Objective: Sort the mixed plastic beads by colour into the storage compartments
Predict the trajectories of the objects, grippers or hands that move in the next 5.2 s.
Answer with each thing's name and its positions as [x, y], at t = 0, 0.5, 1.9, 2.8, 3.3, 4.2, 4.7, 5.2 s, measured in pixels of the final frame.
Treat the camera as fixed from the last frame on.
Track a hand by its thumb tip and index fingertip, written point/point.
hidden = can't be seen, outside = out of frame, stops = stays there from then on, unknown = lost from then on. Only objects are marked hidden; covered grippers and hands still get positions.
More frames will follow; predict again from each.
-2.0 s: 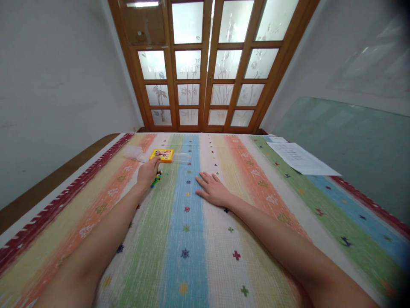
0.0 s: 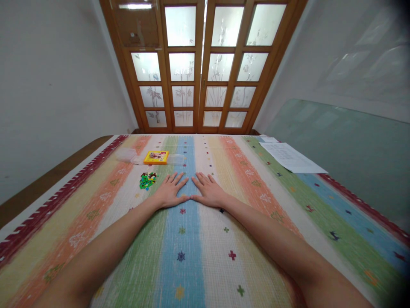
yellow plastic hinged box: [156, 157] [156, 157] [156, 157] [160, 158] [167, 158] [192, 160] [197, 160] [197, 160]
long clear plastic box: [126, 156] [126, 156] [129, 155] [128, 157] [139, 156] [166, 155] [167, 157] [167, 159]
small clear box with white label: [138, 161] [138, 161] [138, 161] [139, 162] [150, 163] [176, 163] [176, 164] [179, 162]
clear plastic hinged box: [177, 159] [177, 159] [175, 159] [179, 158] [187, 158] [215, 163] stops
left hand: [188, 198]/[189, 179] [189, 197]/[189, 179] [138, 157]/[134, 146] [137, 157]/[128, 149] [148, 157]/[140, 148] [160, 156]/[151, 149] [163, 160]/[163, 152] [160, 161]/[162, 158]
right hand: [190, 198]/[192, 178] [190, 197]/[192, 178] [173, 169]/[172, 160] [170, 168]/[169, 158] [178, 166]/[175, 158] [195, 168]/[193, 157] [175, 171]/[173, 162] [180, 169]/[177, 161]

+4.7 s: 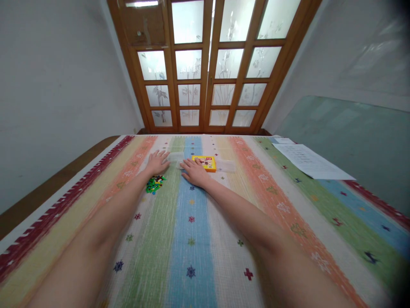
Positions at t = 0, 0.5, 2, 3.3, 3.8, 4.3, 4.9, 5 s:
yellow plastic hinged box: [204, 163] [204, 163] [204, 163] [208, 163] [214, 163] [221, 162] stops
pile of mixed plastic beads: [154, 184] [154, 184] [158, 180] [195, 188] stops
long clear plastic box: [174, 159] [174, 162] [170, 161] [176, 162] [180, 163] [191, 164] stops
small clear box with white label: [183, 167] [187, 165] [200, 165] stops
clear plastic hinged box: [225, 166] [225, 166] [227, 165] [229, 164] [235, 164] [242, 164] [242, 167] [245, 168]
small clear plastic box: hidden hidden [154, 162] [164, 160] [162, 161] [167, 162] stops
left hand: [169, 162]/[169, 153] [167, 164]/[168, 160] [165, 181]/[165, 172] [170, 161]/[172, 159] [167, 164]/[161, 158] [172, 165]/[165, 158] [194, 174]/[199, 168] [198, 178]/[204, 172]
right hand: [182, 174]/[180, 165] [187, 172]/[184, 164] [220, 169]/[221, 160] [218, 171]/[217, 163] [222, 170]/[221, 163] [229, 171]/[228, 164] [245, 173]/[245, 165] [247, 174]/[248, 165]

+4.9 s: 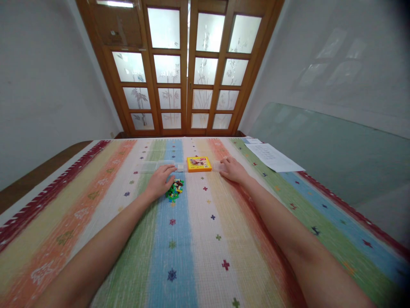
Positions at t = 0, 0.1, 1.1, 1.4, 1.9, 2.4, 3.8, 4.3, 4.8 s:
long clear plastic box: [163, 165] [163, 165] [163, 165] [163, 165] [163, 165] [158, 168] [145, 167] stops
clear plastic hinged box: [219, 166] [222, 167] [182, 173] [191, 169] [180, 172] [220, 164] hidden [221, 162] [221, 162]
left hand: [174, 176]/[179, 170] [178, 180]/[183, 173] [187, 181]/[179, 168] [189, 186]/[183, 163] [183, 177]/[174, 159] [166, 171]/[163, 158] [182, 185]/[188, 178] [174, 178]/[176, 171] [172, 176]/[172, 170]
right hand: [222, 172]/[222, 164] [224, 172]/[224, 164] [192, 177]/[188, 172] [200, 163]/[200, 160] [185, 184]/[184, 178] [227, 169]/[225, 169] [201, 149]/[200, 148] [192, 172]/[194, 171] [188, 169]/[188, 167]

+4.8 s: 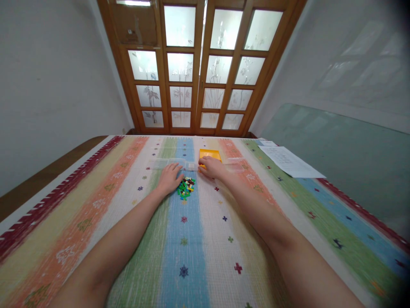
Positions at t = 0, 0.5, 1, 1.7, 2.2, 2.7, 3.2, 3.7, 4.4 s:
left hand: [183, 175]/[184, 168] [185, 171]/[185, 159] [187, 168]/[182, 159] [185, 168]/[183, 157] [173, 167]/[174, 158] [173, 172]/[172, 162] [173, 172]/[174, 164] [174, 172]/[174, 164] [170, 170]/[169, 161]
right hand: [199, 168]/[199, 166] [191, 170]/[190, 164] [190, 171]/[185, 167] [192, 167]/[190, 164] [194, 168]/[193, 168] [194, 171]/[191, 169] [182, 172]/[180, 168] [178, 171]/[177, 169] [179, 155]/[180, 156]

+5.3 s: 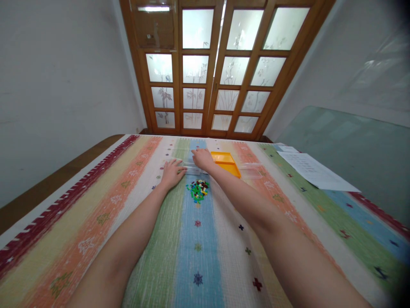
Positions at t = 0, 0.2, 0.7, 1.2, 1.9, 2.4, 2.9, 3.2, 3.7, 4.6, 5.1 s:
small clear plastic box: hidden hidden [171, 167] [176, 172] [187, 174] [166, 165] [169, 162] [170, 159] [169, 161] [176, 160] [176, 160]
left hand: [185, 171]/[187, 169] [176, 165]/[179, 158] [173, 173]/[172, 166] [177, 178]/[178, 163] [189, 186]/[187, 164] [164, 166]/[159, 154] [162, 168]/[167, 161] [168, 163]/[167, 158] [165, 162]/[164, 158] [183, 171]/[184, 172] [182, 169]/[182, 170]
right hand: [194, 156]/[193, 155] [190, 165]/[190, 163] [192, 171]/[193, 171] [183, 181]/[179, 176] [200, 167]/[196, 162] [224, 171]/[221, 170] [240, 178]/[237, 171] [239, 178]/[236, 178] stops

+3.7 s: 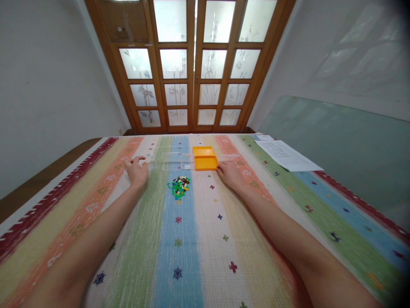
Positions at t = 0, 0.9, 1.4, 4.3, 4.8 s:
left hand: [144, 163]/[143, 159] [164, 169]/[165, 170] [163, 167]/[164, 168] [166, 186]/[170, 181] [183, 194]/[183, 174]

